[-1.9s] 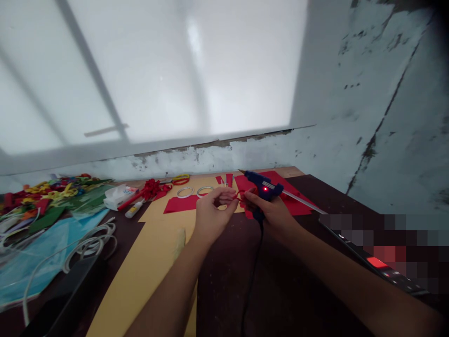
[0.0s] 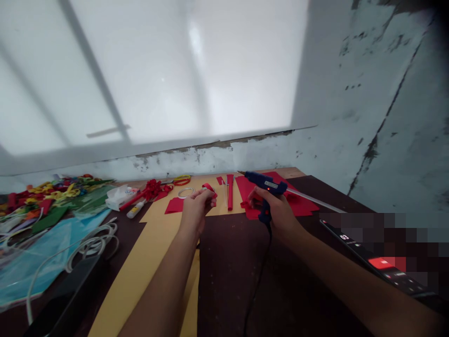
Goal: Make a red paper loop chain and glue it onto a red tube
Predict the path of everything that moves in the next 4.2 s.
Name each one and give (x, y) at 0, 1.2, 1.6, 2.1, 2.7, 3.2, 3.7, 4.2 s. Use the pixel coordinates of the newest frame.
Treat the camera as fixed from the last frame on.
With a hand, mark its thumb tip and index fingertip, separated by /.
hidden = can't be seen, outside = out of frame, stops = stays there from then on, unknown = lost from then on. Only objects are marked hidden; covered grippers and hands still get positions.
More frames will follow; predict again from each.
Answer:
blue hot glue gun: (266, 185) (263, 188) (254, 193) (253, 193) (253, 193) (253, 194) (250, 199) hidden
red paper strip: (209, 189) (210, 187) (209, 186) (209, 185) (210, 186) (208, 186) (208, 184) (200, 179)
left hand: (214, 193)/(211, 195) (222, 189)/(221, 193) (217, 186)/(219, 191) (217, 187)/(219, 192) (217, 187)/(220, 192) (215, 187)/(218, 191) (215, 186)/(217, 191) (204, 181)/(207, 184)
right hand: (255, 186)/(253, 196) (250, 190)/(250, 199) (245, 199)/(247, 212) (244, 200)/(247, 213) (244, 200)/(254, 214) (243, 201)/(253, 215) (242, 208)/(248, 218) unknown

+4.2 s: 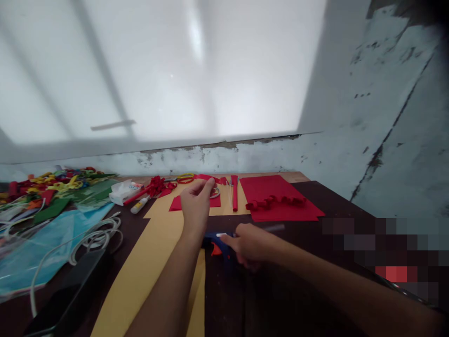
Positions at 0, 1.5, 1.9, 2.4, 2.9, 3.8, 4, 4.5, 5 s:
red paper strip: (209, 178) (236, 187) (236, 187) (238, 189) (238, 192) stops
red tube: (234, 193) (256, 202) (255, 202) (256, 201) (256, 202) hidden hidden hidden hidden
left hand: (214, 180)/(216, 183) (247, 194)/(247, 200) (247, 194)/(247, 200) (251, 199)/(248, 205) (254, 203)/(247, 207) (248, 198)/(242, 210) (248, 199)/(242, 210) (255, 208)/(250, 202) (255, 206)/(249, 208)

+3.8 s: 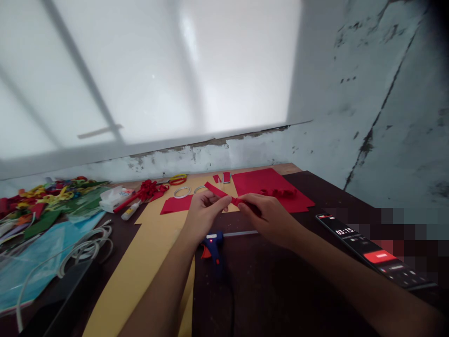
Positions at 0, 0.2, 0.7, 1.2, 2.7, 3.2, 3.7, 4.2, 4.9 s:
blue hot glue gun: (214, 246) (214, 246) (214, 246) (214, 246) (214, 246) (204, 245) (201, 245) (219, 198) (197, 232)
red paper strip: (219, 191) (219, 191) (221, 193) (222, 193) (223, 188) (203, 230) (197, 227) (218, 184) (189, 228)
yellow paper sheet: (140, 278) (140, 278) (140, 278) (140, 278) (140, 278) (140, 278) (125, 292) (134, 286) (140, 290)
small pale wooden block: (173, 249) (173, 249) (173, 249) (173, 249) (173, 249) (173, 249) (167, 258) (177, 256) (185, 254)
left hand: (231, 197)/(227, 209) (231, 197)/(227, 209) (238, 206)/(234, 200) (238, 204)/(234, 206) (235, 206)/(231, 201) (172, 245)/(164, 251) (180, 265)/(172, 255) (181, 266)/(177, 254) (194, 257)/(188, 251)
right hand: (240, 204)/(239, 211) (239, 204)/(239, 212) (240, 203)/(242, 213) (241, 203)/(241, 209) (243, 201)/(241, 206) (211, 252)/(221, 237) (209, 260)/(213, 234) (223, 210)/(229, 197) (200, 248)/(205, 229)

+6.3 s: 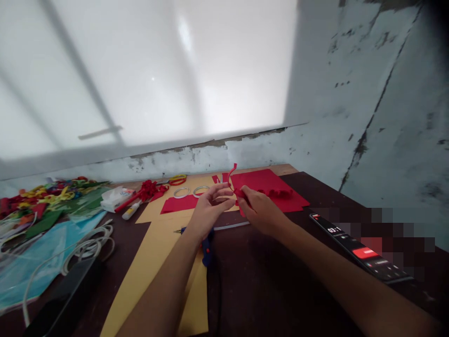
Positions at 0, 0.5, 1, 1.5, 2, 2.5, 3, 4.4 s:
red paper strip: (231, 177) (221, 187) (220, 190) (220, 190) (219, 191) (218, 187) (216, 185) hidden
red tube: (241, 196) (285, 247) (289, 248) (286, 247) (276, 239) (267, 231) (242, 244) (210, 239)
red paper loop chain: (272, 194) (272, 194) (272, 194) (272, 194) (272, 194) (272, 194) (272, 194) (256, 195)
left hand: (235, 202)/(231, 188) (234, 200)/(231, 204) (234, 202)/(233, 206) (237, 204)/(234, 208) (235, 203)/(235, 210) (234, 199)/(233, 195) (227, 195)/(230, 198) (230, 199)/(240, 205)
right hand: (240, 199)/(242, 203) (237, 202)/(238, 213) (237, 204)/(235, 215) (236, 204)/(236, 215) (236, 205)/(234, 215) (237, 199)/(237, 209) (237, 198)/(233, 194) (252, 180)/(252, 178)

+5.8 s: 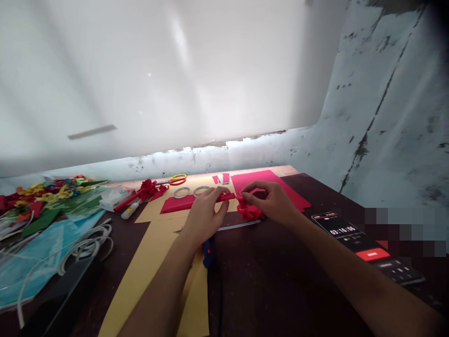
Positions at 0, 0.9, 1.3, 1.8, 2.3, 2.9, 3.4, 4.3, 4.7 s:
blue hot glue gun: (208, 251) (208, 251) (208, 251) (208, 251) (208, 251) (208, 251) (198, 236) (197, 231) (219, 196)
red paper strip: (235, 197) (236, 199) (238, 199) (235, 195) (226, 189) (194, 144) hidden hidden hidden
red tube: (223, 198) (226, 202) (184, 221) (216, 220) (197, 221) (181, 188) (144, 222) (159, 227) (162, 227)
red paper loop chain: (249, 210) (250, 211) (250, 211) (245, 210) (236, 206) (211, 171) (158, 180) (167, 198) (169, 197)
left hand: (227, 202)/(233, 197) (229, 206)/(237, 199) (231, 209)/(240, 199) (231, 210)/(236, 195) (228, 193)/(231, 195) (195, 144)/(196, 146) (162, 174)/(163, 174) (161, 190)/(164, 188) (165, 188)/(169, 186)
right hand: (243, 195)/(243, 196) (242, 197)/(240, 197) (241, 197)/(240, 195) (240, 194)/(238, 189) (230, 191)/(226, 187) (240, 182)/(233, 175) (201, 245)/(216, 246) (204, 244)/(210, 242) (224, 209)/(228, 208)

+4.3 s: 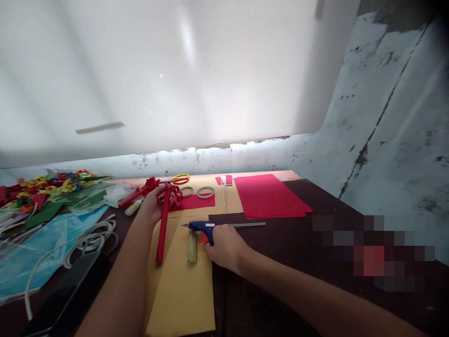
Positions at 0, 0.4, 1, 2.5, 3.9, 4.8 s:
blue hot glue gun: (204, 229) (227, 196) (270, 178) (280, 182) (281, 182) (272, 183)
red tube: (164, 225) (167, 224) (199, 223) (247, 242) (246, 238) (234, 244)
red paper loop chain: (176, 197) (178, 195) (214, 196) (240, 191) (226, 216) (215, 224)
left hand: (168, 188)/(171, 186) (171, 187)/(175, 185) (214, 179)/(218, 182) (241, 196)/(250, 191) (248, 186)/(251, 190) (223, 187)/(225, 192)
right hand: (209, 243)/(214, 241) (230, 210)/(234, 209) (256, 193)/(256, 194) (253, 192)/(257, 194) (255, 191)/(257, 191) (262, 191)/(263, 200)

